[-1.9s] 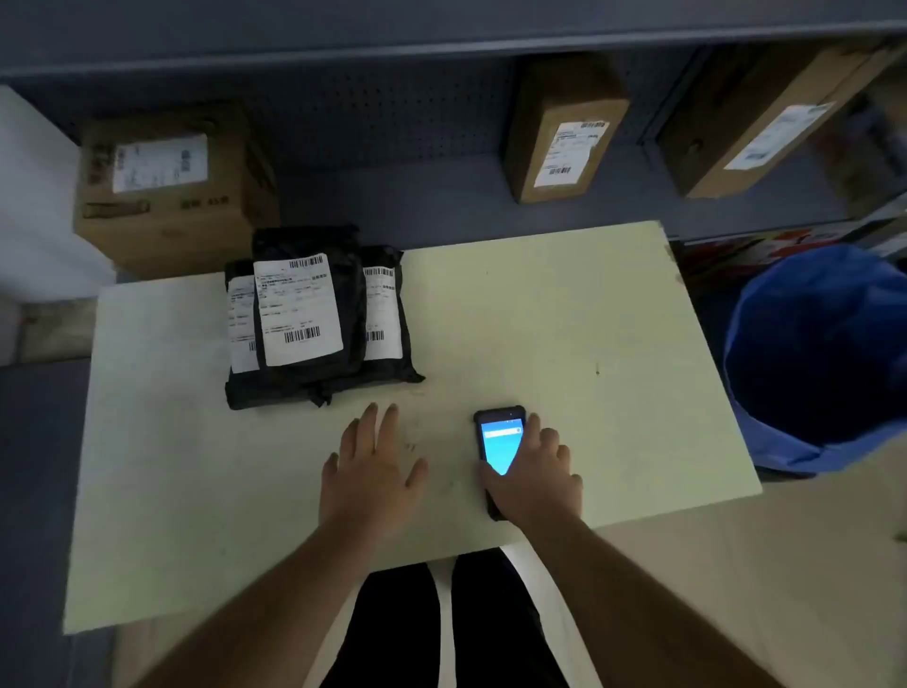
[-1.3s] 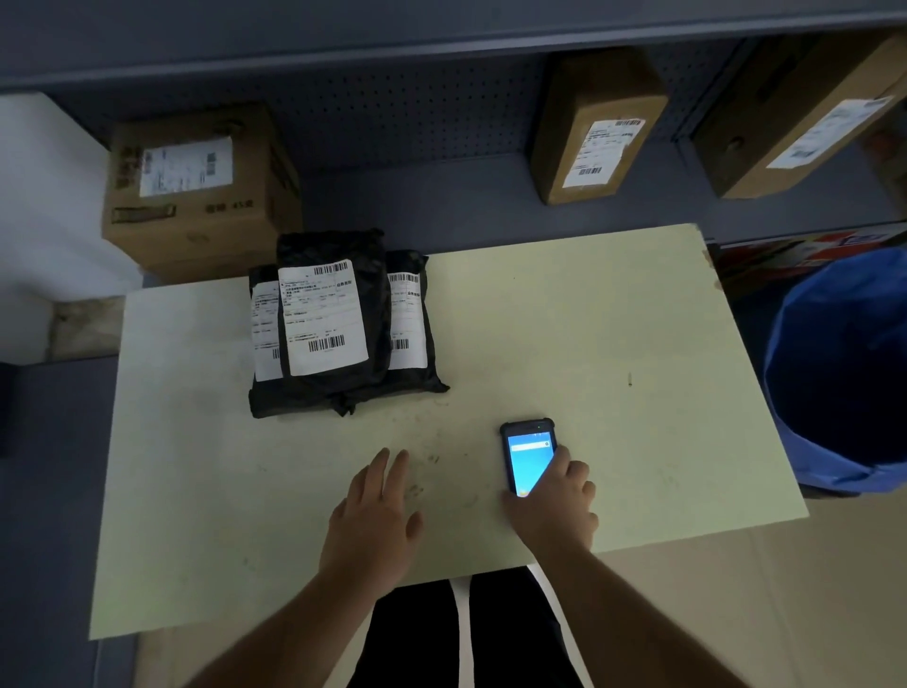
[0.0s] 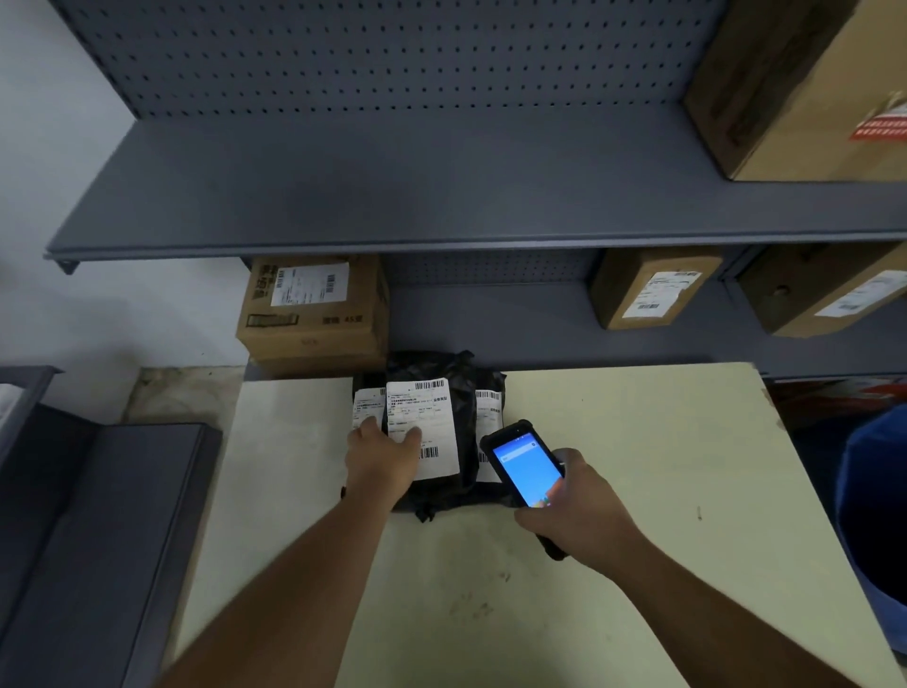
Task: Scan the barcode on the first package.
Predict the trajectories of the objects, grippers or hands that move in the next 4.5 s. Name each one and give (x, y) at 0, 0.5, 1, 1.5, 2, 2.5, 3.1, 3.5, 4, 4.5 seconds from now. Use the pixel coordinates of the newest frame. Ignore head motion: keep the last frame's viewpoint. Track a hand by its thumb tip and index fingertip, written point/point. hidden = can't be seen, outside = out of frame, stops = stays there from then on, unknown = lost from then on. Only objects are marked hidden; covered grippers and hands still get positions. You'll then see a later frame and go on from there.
black handheld scanner phone: (533, 482) (533, 472) (545, 471) (570, 467) (580, 473) (579, 504) (568, 522) (565, 529) (569, 526) (616, 518)
black mailer package with white label: (429, 433) (431, 427) (440, 424) (457, 423) (459, 424) (439, 383) (439, 375) (437, 377) (437, 382) (489, 411)
left hand: (414, 426)/(369, 417) (454, 418)/(388, 410) (464, 421)/(407, 408) (453, 411)/(422, 411) (452, 408)/(441, 401) (434, 389)/(411, 372) (434, 377)/(410, 358) (433, 378)/(409, 359) (432, 385)/(409, 369) (483, 406)/(463, 397)
right hand: (523, 518)/(543, 461) (522, 508)/(543, 453) (534, 507)/(550, 451) (561, 503)/(576, 445) (575, 507)/(588, 464) (575, 545)/(594, 498) (555, 558)/(592, 515) (553, 566)/(593, 524) (557, 563)/(597, 522) (607, 560)/(630, 515)

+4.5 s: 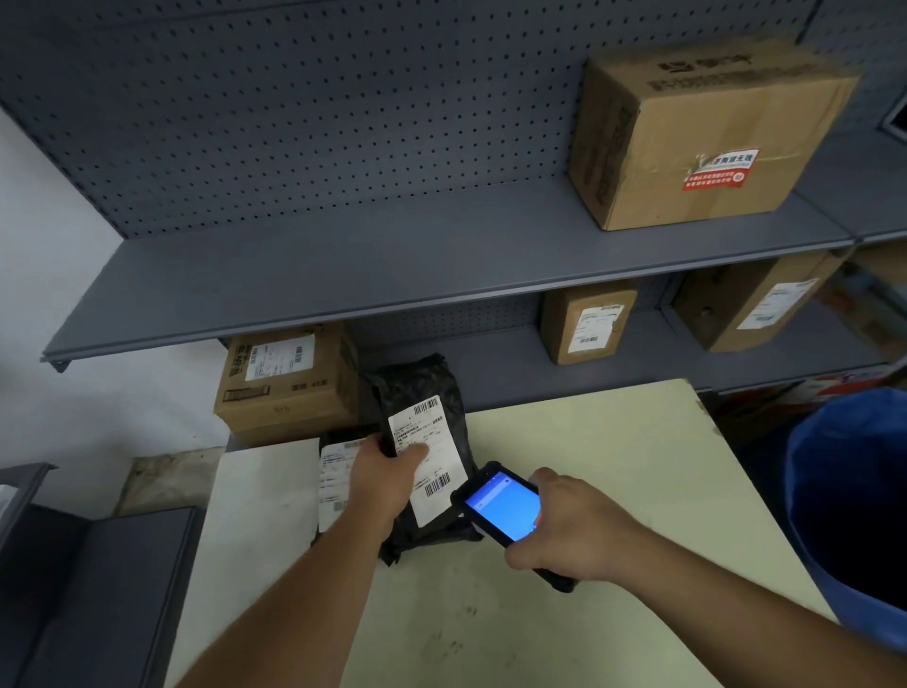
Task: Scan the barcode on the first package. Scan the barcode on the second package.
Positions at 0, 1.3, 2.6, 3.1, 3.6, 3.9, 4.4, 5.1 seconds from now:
black handheld scanner phone: (513, 518) (644, 497) (559, 485) (508, 499) (520, 497) (526, 496) (539, 494) (526, 508)
black mailer package with white label: (424, 445) (567, 458) (603, 447) stops
black mailer package with white label: (437, 475) (437, 475) (437, 475) (437, 475) (435, 472) (443, 469) (455, 468) (432, 456)
left hand: (420, 443)/(405, 438) (570, 445)/(555, 450) (489, 444)/(472, 432) (430, 476)/(389, 467) (451, 461)/(398, 467) (463, 460)/(407, 458) (468, 464)/(413, 453) (440, 450)/(422, 446)
right hand: (512, 557)/(533, 517) (644, 524)/(654, 483) (559, 515)/(573, 486) (507, 528)/(516, 484) (518, 523)/(528, 478) (524, 524)/(533, 481) (537, 522)/(546, 474) (524, 538)/(540, 510)

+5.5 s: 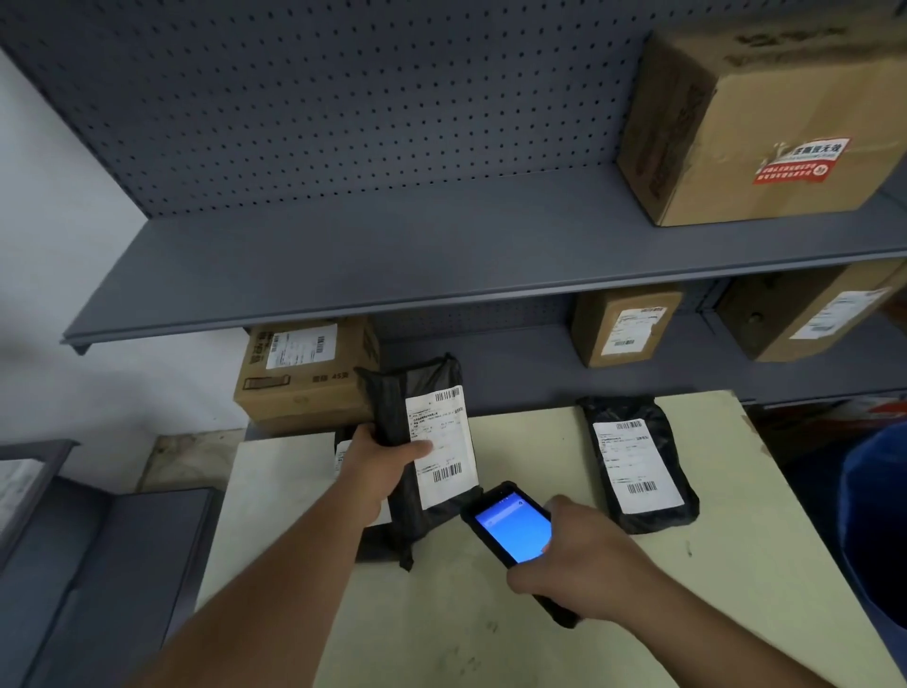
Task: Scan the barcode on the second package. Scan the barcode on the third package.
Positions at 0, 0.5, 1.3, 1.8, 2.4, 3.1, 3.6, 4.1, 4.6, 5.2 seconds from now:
black handheld scanner phone: (522, 542) (503, 544) (509, 542) (553, 536) (611, 523) (657, 512) (656, 514) (587, 513) (496, 517) (446, 515)
black mailer package with white label: (425, 450) (411, 440) (412, 441) (457, 455) (513, 474) (550, 472) (562, 471) stops
left hand: (435, 446)/(401, 429) (417, 439)/(385, 421) (420, 440)/(384, 426) (470, 442)/(438, 438) (519, 460)/(502, 461) (547, 454)/(532, 465) (553, 456)/(544, 458) (509, 463)/(481, 447) (413, 471)/(396, 449) (365, 481)/(334, 473)
right hand: (516, 579)/(541, 545) (494, 580)/(522, 545) (501, 575)/(528, 543) (549, 571)/(571, 538) (614, 556)/(632, 530) (662, 542)/(674, 518) (659, 543)/(670, 515) (588, 543)/(611, 520) (491, 548)/(515, 519) (439, 544)/(462, 514)

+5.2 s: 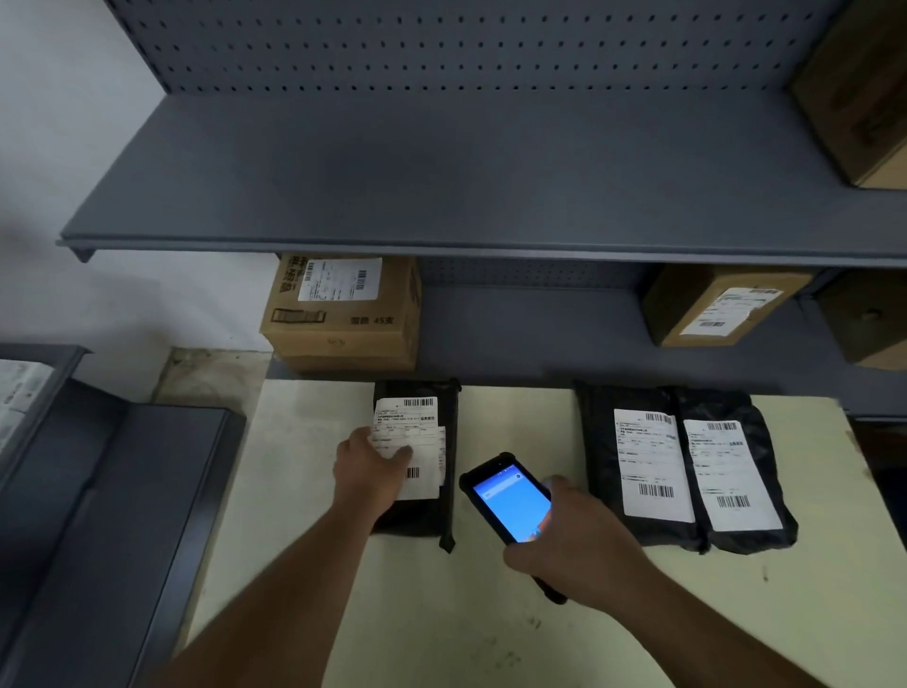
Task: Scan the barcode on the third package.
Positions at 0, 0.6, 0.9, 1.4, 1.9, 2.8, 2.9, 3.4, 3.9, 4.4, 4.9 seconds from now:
black handheld scanner phone: (517, 518) (516, 508) (525, 512) (576, 532) (608, 562) (608, 648) (607, 656) (602, 651) (639, 625) (706, 610) (796, 599)
black mailer package with white label: (412, 458) (416, 456) (423, 454) (450, 455) (460, 481) (464, 456) (463, 459) (465, 459) (491, 452) (549, 445) (646, 448)
left hand: (408, 449)/(371, 432) (444, 442)/(406, 445) (450, 446)/(406, 441) (470, 450)/(414, 435) (469, 472)/(445, 467) (464, 462)/(437, 436) (466, 464)/(436, 438) (465, 464)/(442, 442) (497, 456)/(464, 429) (549, 444)/(531, 417) (651, 439)/(619, 422)
right hand: (510, 554)/(536, 519) (505, 541)/(531, 503) (518, 546)/(542, 512) (568, 570)/(592, 533) (602, 604)/(631, 567) outside/(638, 651) outside/(636, 655) outside/(626, 651) (632, 681)/(661, 627) (700, 661)/(729, 614) (795, 645)/(827, 615)

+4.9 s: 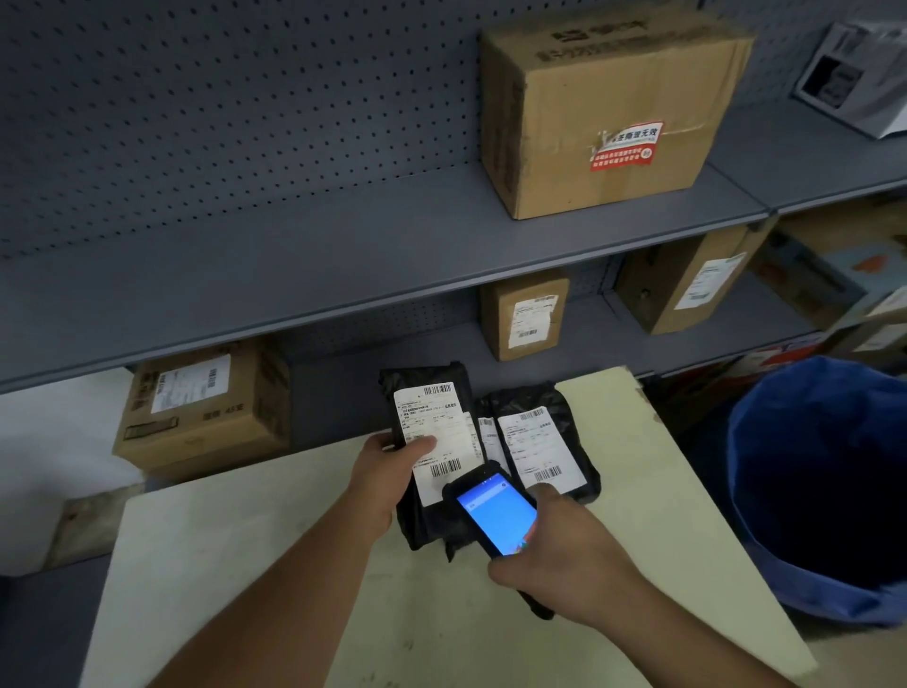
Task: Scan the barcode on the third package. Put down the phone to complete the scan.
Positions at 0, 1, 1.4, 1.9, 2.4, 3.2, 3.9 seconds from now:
black handheld scanner phone: (503, 528) (570, 503) (533, 512) (453, 557) (437, 621) (468, 654) (466, 662)
black mailer package with white label: (435, 450) (505, 445) stops
left hand: (434, 442)/(419, 436) (499, 434)/(494, 441) (470, 444)/(468, 453) (378, 508)/(363, 496) (359, 579)/(347, 559) (361, 634)/(351, 600) (354, 652)/(343, 623)
right hand: (502, 563)/(527, 532) (565, 532)/(590, 509) (526, 542)/(550, 515) (436, 596)/(469, 555) (416, 661)/(453, 611) (441, 680)/(493, 633) outside/(491, 641)

